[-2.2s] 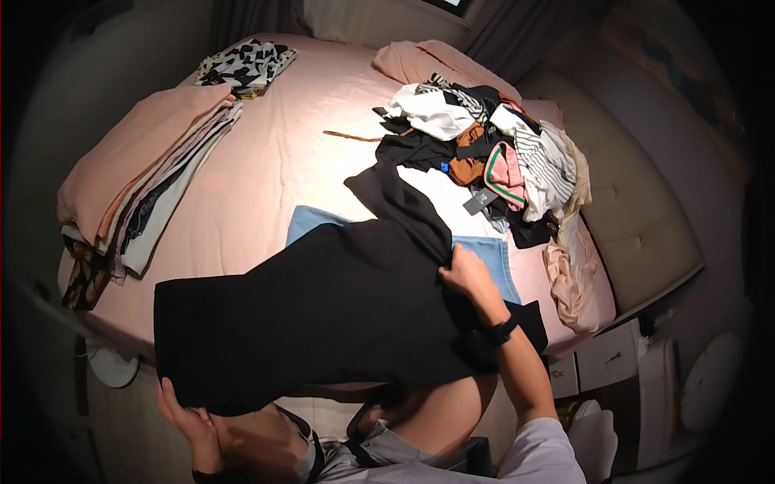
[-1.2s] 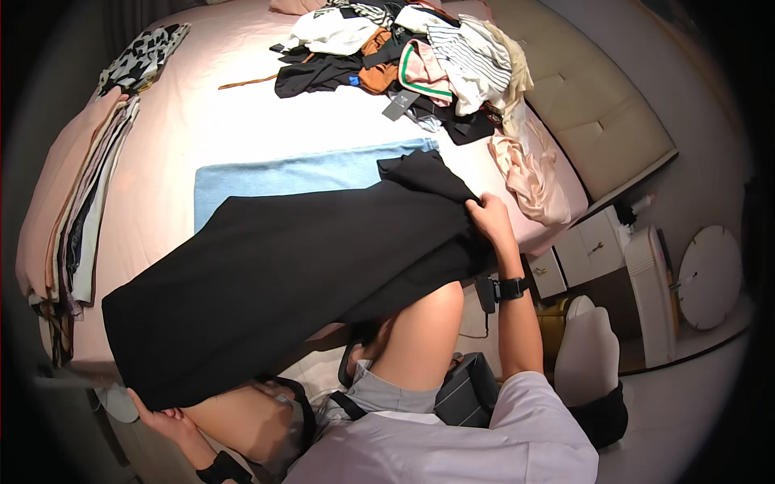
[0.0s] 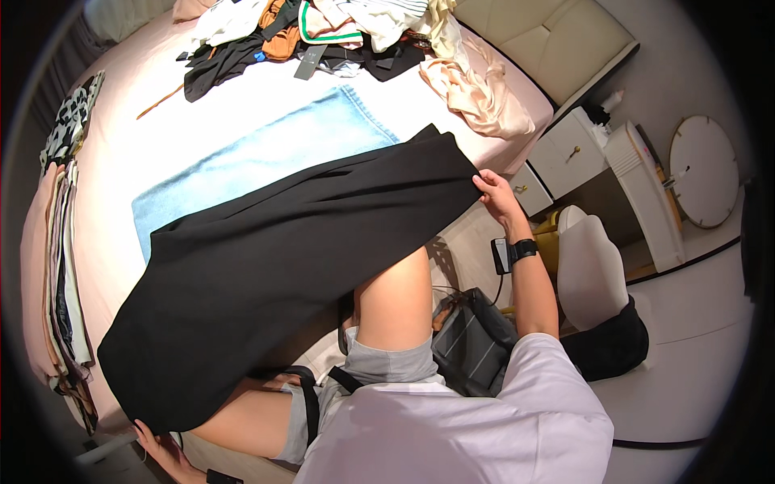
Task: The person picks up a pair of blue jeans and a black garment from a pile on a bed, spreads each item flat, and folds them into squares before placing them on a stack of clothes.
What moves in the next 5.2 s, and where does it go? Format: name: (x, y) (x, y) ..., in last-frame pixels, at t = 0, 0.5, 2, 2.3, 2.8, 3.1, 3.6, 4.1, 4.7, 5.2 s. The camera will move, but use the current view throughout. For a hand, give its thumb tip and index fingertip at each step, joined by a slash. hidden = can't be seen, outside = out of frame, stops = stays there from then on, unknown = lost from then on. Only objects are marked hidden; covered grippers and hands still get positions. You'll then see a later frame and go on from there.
black trousers: (285, 248) (271, 268) (207, 231) (251, 239) (249, 235) (260, 232) (263, 235) (270, 228) (270, 227) (254, 231)
left hand: (135, 422)/(136, 410) (126, 423)/(132, 401) (50, 338)/(62, 329) (103, 365)/(110, 367) (142, 238)/(134, 230) (173, 220)/(165, 206) (152, 201)/(143, 216) (195, 207)/(180, 204) (261, 191)/(246, 176) (253, 171)/(237, 181)
right hand: (474, 177)/(473, 178) (470, 175)/(461, 172) (470, 77)/(467, 85) (445, 130)/(451, 140) (437, 116)/(438, 118) (421, 105)/(414, 97) (416, 98)/(418, 97) (405, 102)/(402, 93) (362, 112)/(360, 91) (337, 137)/(341, 122)

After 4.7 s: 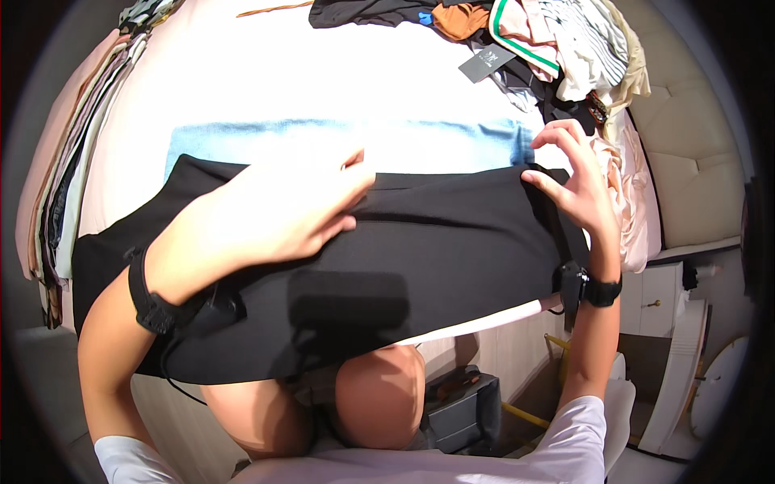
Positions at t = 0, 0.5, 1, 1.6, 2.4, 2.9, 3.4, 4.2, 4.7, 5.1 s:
black trousers: (339, 276) (316, 268) (316, 270) (330, 262) (398, 246) (404, 247) (386, 244) (385, 247) (358, 249) (338, 249)
left hand: (350, 225)/(339, 195) (352, 187)/(323, 182) (339, 213)/(318, 188) (347, 173)/(324, 182) (373, 186)/(359, 166) (391, 165)/(374, 172) (409, 158)/(372, 169) (430, 172)/(385, 163) (327, 172)/(286, 151) (242, 178)/(213, 162)
right hand: (526, 181)/(539, 152) (483, 197)/(499, 181) (480, 193)/(497, 180) (515, 185)/(515, 169) (566, 175)/(565, 163) (599, 173)/(602, 164) (569, 181)/(567, 168) (570, 207)/(572, 188) (564, 198)/(569, 187) (568, 182)/(568, 186)

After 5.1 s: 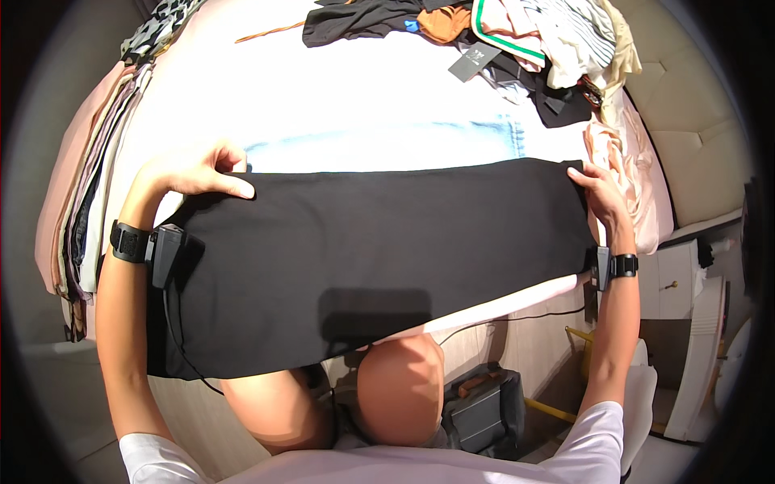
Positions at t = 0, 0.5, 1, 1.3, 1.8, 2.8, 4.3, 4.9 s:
black trousers: (345, 257) (361, 249) (302, 253) (264, 262) (268, 250) (303, 240) (510, 211) (469, 215)
left hand: (250, 197)/(222, 184) (228, 190)/(224, 154) (107, 287)/(97, 279) (112, 318)/(119, 321) (120, 311)/(128, 309) (108, 273)/(117, 274) (409, 212)/(404, 192) (433, 201)/(429, 184)
right hand: (568, 171)/(569, 175) (564, 178)/(567, 189) (581, 205)/(586, 226) (589, 215)/(592, 223) (596, 226)/(597, 226) (572, 185)/(578, 193) (704, 88)/(673, 64) (575, 203)/(575, 202)

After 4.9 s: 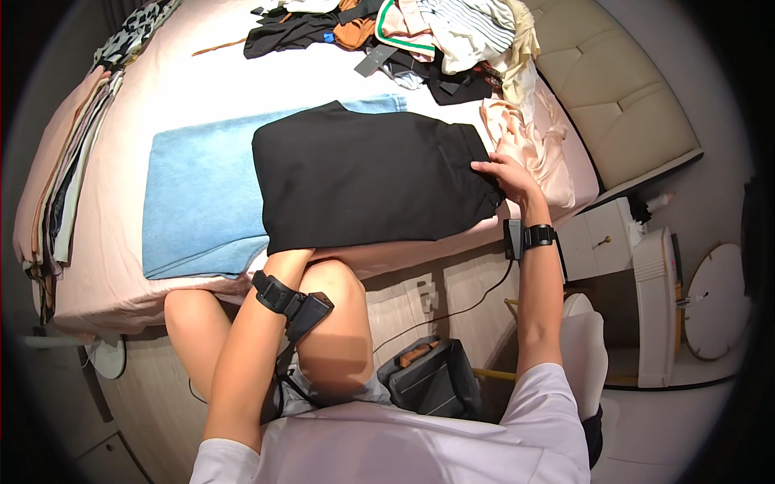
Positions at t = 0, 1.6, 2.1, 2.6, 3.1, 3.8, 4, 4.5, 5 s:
black trousers: (369, 179) (279, 175) (245, 157) (286, 187) (251, 163) (267, 160) (275, 171) (280, 178) (226, 175)
light blue jeans: (218, 194) (218, 194) (218, 194) (218, 194) (218, 194) (218, 194) (218, 194) (218, 194) (216, 152)
left hand: (325, 157)/(327, 151) (253, 271)/(248, 259) (365, 142)/(340, 155) (374, 131)/(345, 142) (339, 74)/(309, 63) (155, 141)/(156, 151) (176, 168)/(180, 185) (178, 193)/(143, 199) (167, 226)/(162, 210)
right hand: (475, 165)/(477, 166) (385, 140)/(387, 148) (403, 108)/(384, 129) (412, 109)/(366, 119) (386, 151)/(375, 155) (382, 140)/(380, 142) (376, 141)/(388, 151) (400, 141)/(433, 122) (412, 165)/(428, 150)

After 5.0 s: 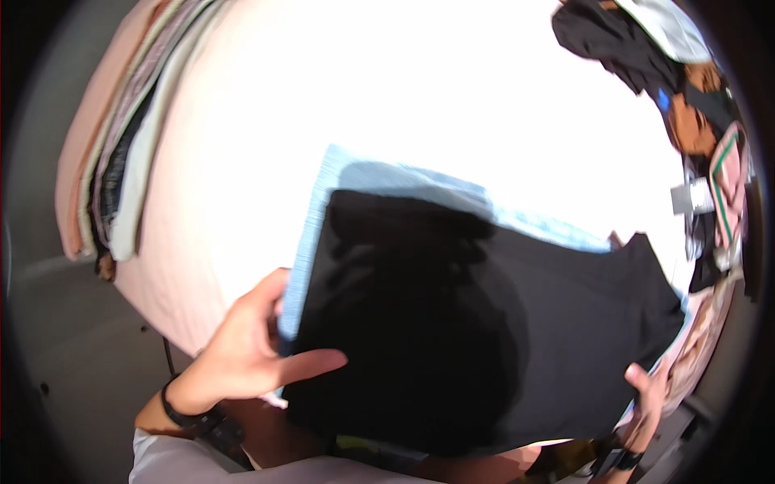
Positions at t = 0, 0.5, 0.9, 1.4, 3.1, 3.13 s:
black trousers: (478, 333) (520, 355) (550, 462) hidden outside outside
light blue jeans: (454, 194) (489, 231) (478, 315) (70, 99) outside outside
left hand: (342, 361)/(330, 286) (374, 340)/(336, 287) (364, 459)/(304, 396) (170, 433)/(153, 333) (195, 78)/(212, 88) (196, 104)/(212, 114)
right hand: (627, 371)/(644, 333) (604, 364)/(611, 346) (648, 394)/(663, 366) unknown

